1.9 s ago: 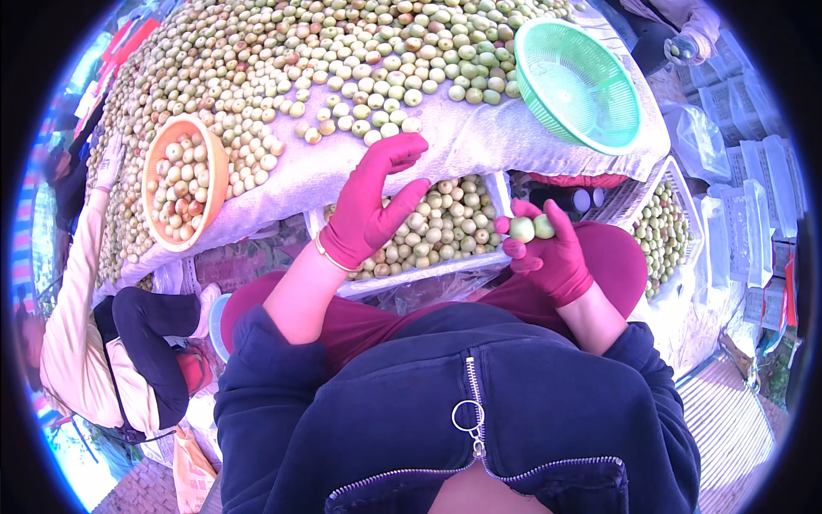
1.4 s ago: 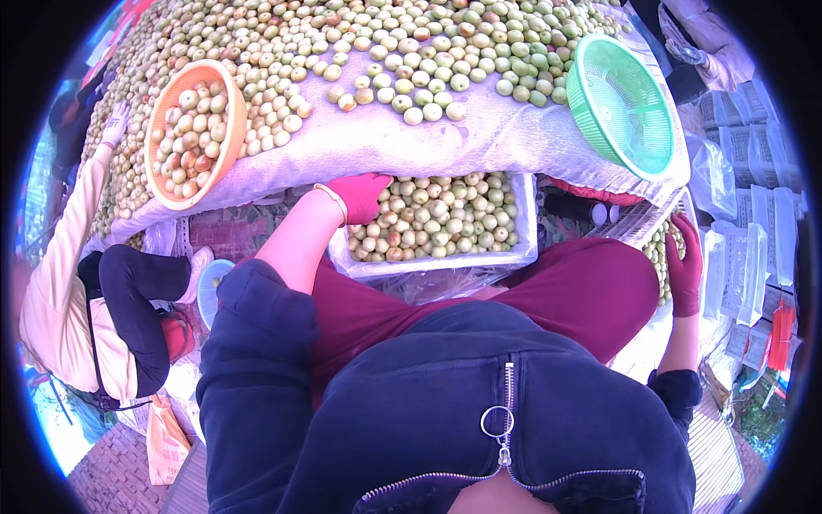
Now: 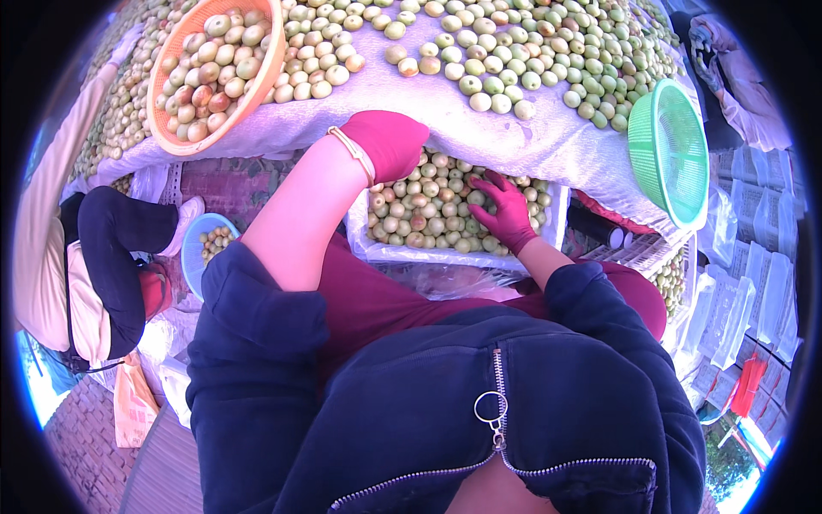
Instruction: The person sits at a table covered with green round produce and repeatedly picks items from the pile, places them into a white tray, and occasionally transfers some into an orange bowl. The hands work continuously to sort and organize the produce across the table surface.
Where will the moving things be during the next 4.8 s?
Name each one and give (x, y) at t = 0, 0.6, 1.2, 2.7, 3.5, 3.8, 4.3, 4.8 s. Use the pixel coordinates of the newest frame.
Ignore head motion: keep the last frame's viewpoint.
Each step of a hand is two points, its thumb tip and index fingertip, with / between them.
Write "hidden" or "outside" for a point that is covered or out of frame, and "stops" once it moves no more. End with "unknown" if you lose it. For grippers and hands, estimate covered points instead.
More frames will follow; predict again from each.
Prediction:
pale round fruit with red blush: hidden hidden hidden hidden hidden hidden outside (380, 14)
left hand: (412, 150)/(415, 142) (398, 136)/(403, 115) (396, 137)/(400, 118) (431, 126)/(439, 114) (443, 106)/(450, 93) (445, 102)/(452, 88) (360, 14)/(355, 9) (386, 18)/(382, 1)
right hand: (469, 211)/(473, 182) (380, 256)/(361, 243) (432, 244)/(412, 226) (361, 5)/outside outside outside (384, 14)/outside (388, 32)/outside

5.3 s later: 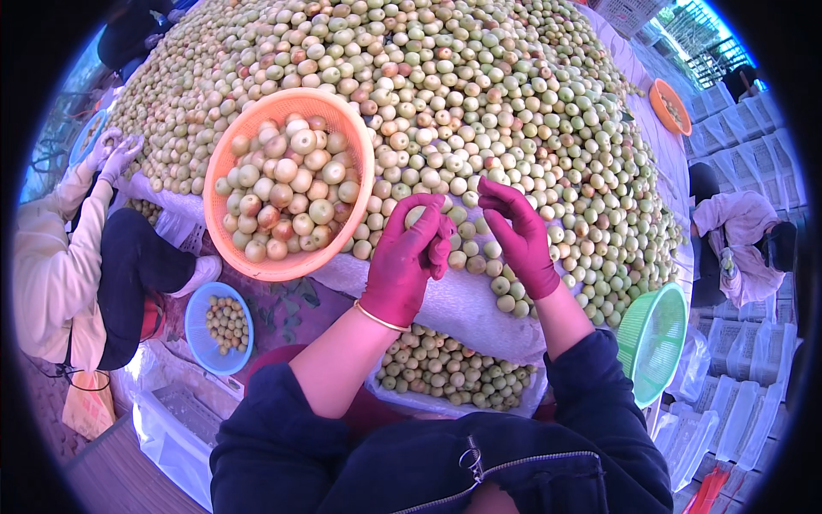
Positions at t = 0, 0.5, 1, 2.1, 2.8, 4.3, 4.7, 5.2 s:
pale yellow round fruit: hidden hidden hidden hidden hidden (459, 268) (476, 253) (494, 303)
green round fruit: hidden hidden hidden hidden hidden (513, 235) (530, 249) (559, 320)
left hand: (427, 208)/(435, 198) (365, 169)/(381, 152) (488, 232)/(498, 224) (498, 246)/(511, 237) (494, 241)/(507, 231) (466, 233)/(483, 234) (463, 224)/(497, 241) (515, 280)/(516, 307)
right hand: (483, 220)/(482, 184) (436, 219)/(425, 187) (490, 133)/(484, 110) (446, 213)/(435, 183) (432, 121)/(424, 111) (536, 215)/(501, 206) (548, 239)/(522, 221) (553, 323)/(544, 305)

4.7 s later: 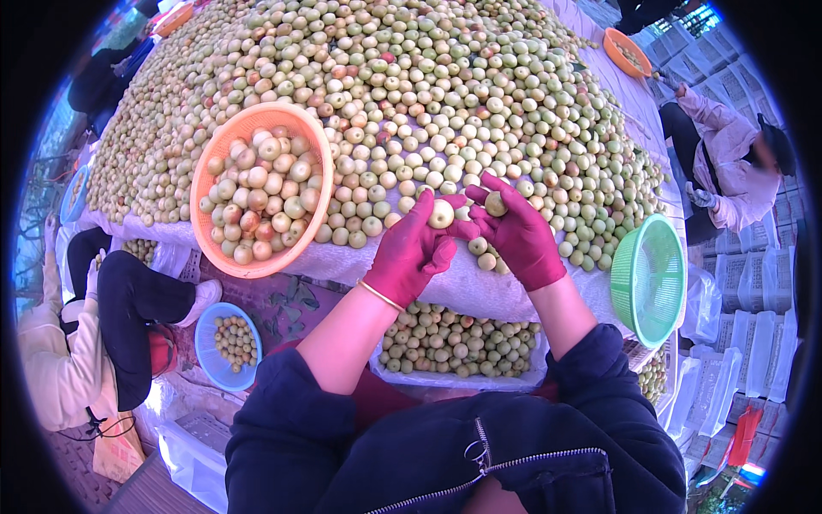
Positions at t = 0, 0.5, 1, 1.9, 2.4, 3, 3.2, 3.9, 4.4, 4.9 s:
pale yellow round fruit: (441, 215) (468, 259) (476, 314) (462, 282) hidden hidden hidden hidden hidden hidden
green round fruit: (496, 203) (538, 266) (516, 304) hidden hidden hidden hidden hidden hidden hidden
pale green round fruit: hidden hidden (486, 196) (486, 196) (486, 196) (497, 186) (507, 192) (463, 350) hidden hidden
left hand: (421, 190)/(460, 201) (482, 231)/(491, 259) (510, 289)/(511, 284) (484, 252)/(493, 252) (345, 147)/(335, 114) (493, 199)/(497, 175) (508, 209)/(507, 181) (464, 362)/(466, 352) (425, 346)/(437, 333) (445, 354)/(457, 351)
right hand: (509, 189)/(483, 179) (532, 269)/(521, 254) (501, 319)/(505, 266) (515, 303)/(516, 262) (533, 271)/(528, 254) (530, 276)/(525, 259) (529, 277)/(524, 260) (530, 272)/(524, 258) stops

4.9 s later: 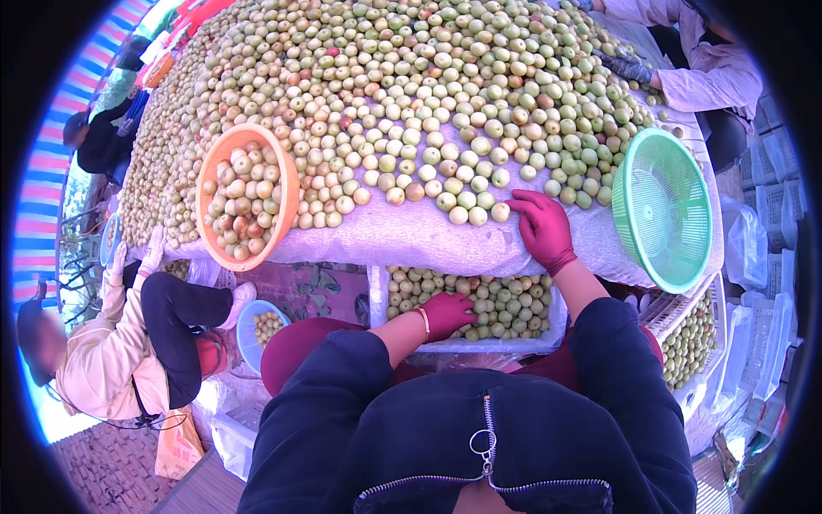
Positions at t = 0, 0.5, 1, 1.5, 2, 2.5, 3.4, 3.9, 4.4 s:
left hand: (457, 320)/(470, 315) (458, 180)/(469, 170) (429, 103)/(435, 98) (447, 130)/(446, 121) (293, 109)/(289, 110) (462, 138)/(451, 100) (462, 168)/(453, 131) (351, 106)/(350, 100) (389, 100)/(389, 88)

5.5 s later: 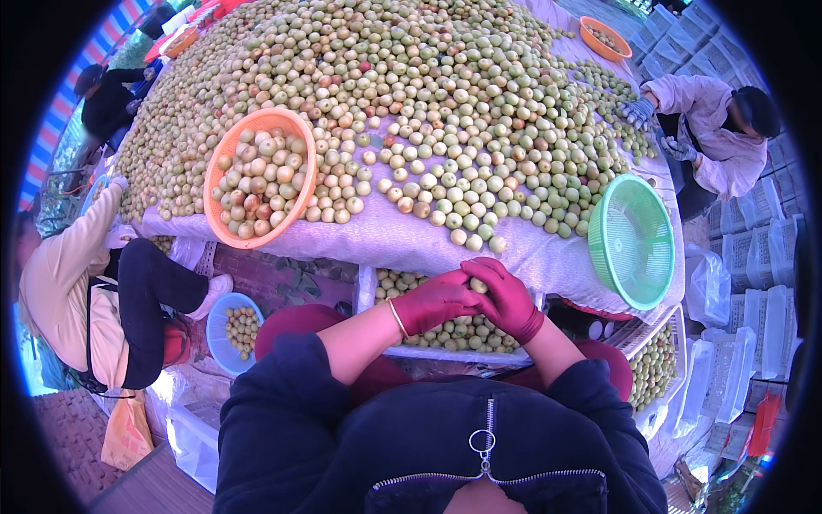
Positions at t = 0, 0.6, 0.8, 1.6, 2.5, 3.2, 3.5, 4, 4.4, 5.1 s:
left hand: (474, 294)/(492, 279) (414, 235)/(421, 215) (392, 219)/(400, 203) (405, 251)/(427, 231) (409, 241)/(419, 222) (409, 232)/(420, 206) (408, 248)/(420, 217) (411, 250)/(427, 221) (417, 260)/(434, 235) (413, 258)/(430, 231)
right hand: (469, 299)/(463, 265) (685, 360)/(699, 344) (655, 285)/(660, 263) (386, 206)/(381, 202) (650, 240)/(650, 221) (418, 165)/(418, 163) (548, 175)/(541, 163) (687, 297)/(693, 281) (509, 161)/(522, 140) (500, 159)/(501, 138)

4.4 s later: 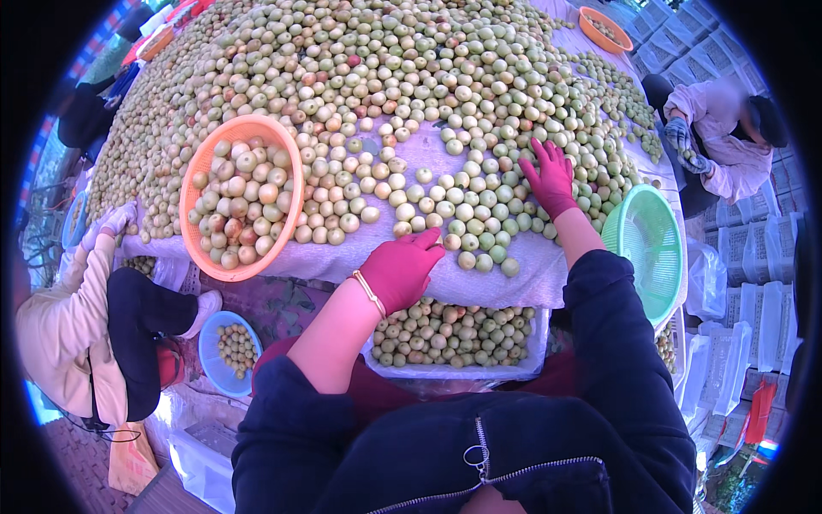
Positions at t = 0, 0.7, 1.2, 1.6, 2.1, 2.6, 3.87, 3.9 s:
pale green round fruit: hidden hidden hidden hidden hidden hidden (412, 142) (432, 149)
left hand: (421, 282)/(439, 254) (418, 281)/(435, 251) (422, 280)/(439, 251) (425, 278)/(442, 251) (431, 272)/(446, 246) (436, 268)/(447, 245) (424, 274)/(443, 243) (423, 274)/(442, 242)
right hand: (516, 166)/(530, 142) (505, 163)/(506, 139) (468, 151)/(463, 134) (437, 149)/(433, 134) (407, 149)/(402, 129) (379, 168)/(376, 161) (384, 152)/(385, 138) (409, 158)/(410, 146)

